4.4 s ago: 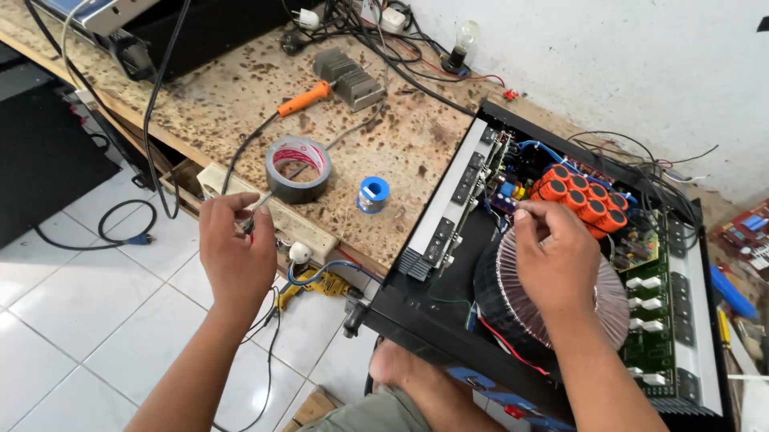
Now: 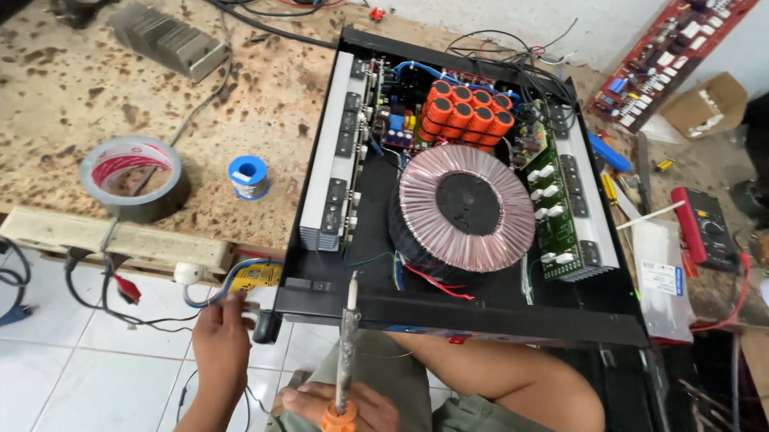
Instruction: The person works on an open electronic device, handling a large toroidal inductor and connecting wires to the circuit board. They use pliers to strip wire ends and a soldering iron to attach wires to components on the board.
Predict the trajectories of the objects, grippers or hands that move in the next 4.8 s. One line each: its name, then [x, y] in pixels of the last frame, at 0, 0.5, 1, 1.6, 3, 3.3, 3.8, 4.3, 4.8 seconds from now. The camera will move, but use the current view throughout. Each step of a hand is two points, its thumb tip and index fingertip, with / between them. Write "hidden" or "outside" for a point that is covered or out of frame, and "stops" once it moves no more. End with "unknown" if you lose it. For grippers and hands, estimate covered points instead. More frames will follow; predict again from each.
orange-handled soldering iron: [341, 406] [367, 394] [380, 387] [550, 180] [458, 155] stops
thin strand of solder wire: hidden [203, 379] [227, 316] [270, 202] [334, 125] stops
left hand: [236, 301]/[250, 300] [147, 339]/[168, 346] [185, 372]/[181, 336] [263, 210]/[266, 200] [327, 133]/[332, 138] [327, 133]/[332, 140] [328, 132]/[333, 140] stops

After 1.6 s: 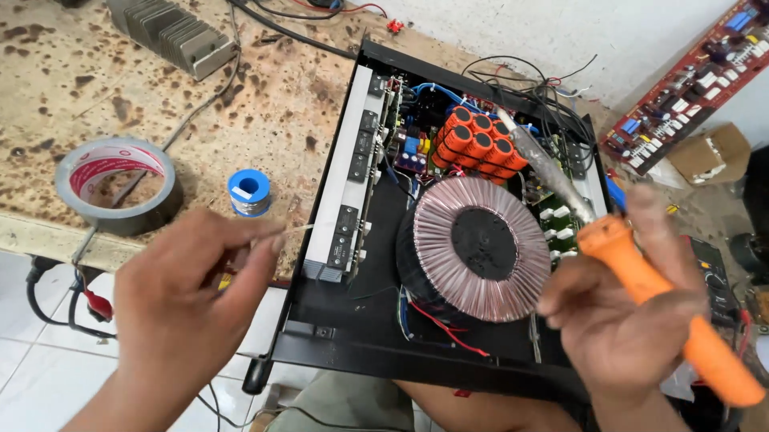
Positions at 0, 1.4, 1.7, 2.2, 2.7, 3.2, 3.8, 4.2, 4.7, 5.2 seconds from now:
orange-handled soldering iron: [607, 240] [484, 187] [484, 185] stops
thin strand of solder wire: [286, 230] [356, 141] [356, 142] [357, 143] [357, 143] [358, 144] [359, 143] stops
left hand: [277, 240]/[282, 228] [347, 149]/[353, 156] [347, 149]/[352, 158] [348, 148]/[353, 157] [350, 148]/[354, 157] [354, 147]/[357, 156] [353, 142]/[354, 156] [357, 140]/[359, 151] stops
right hand: [686, 305]/[629, 205] [508, 191]/[504, 185] [509, 189]/[505, 185] [507, 188]/[504, 184] [507, 187]/[504, 184] [510, 187]/[506, 183] [505, 186]/[501, 183] stops

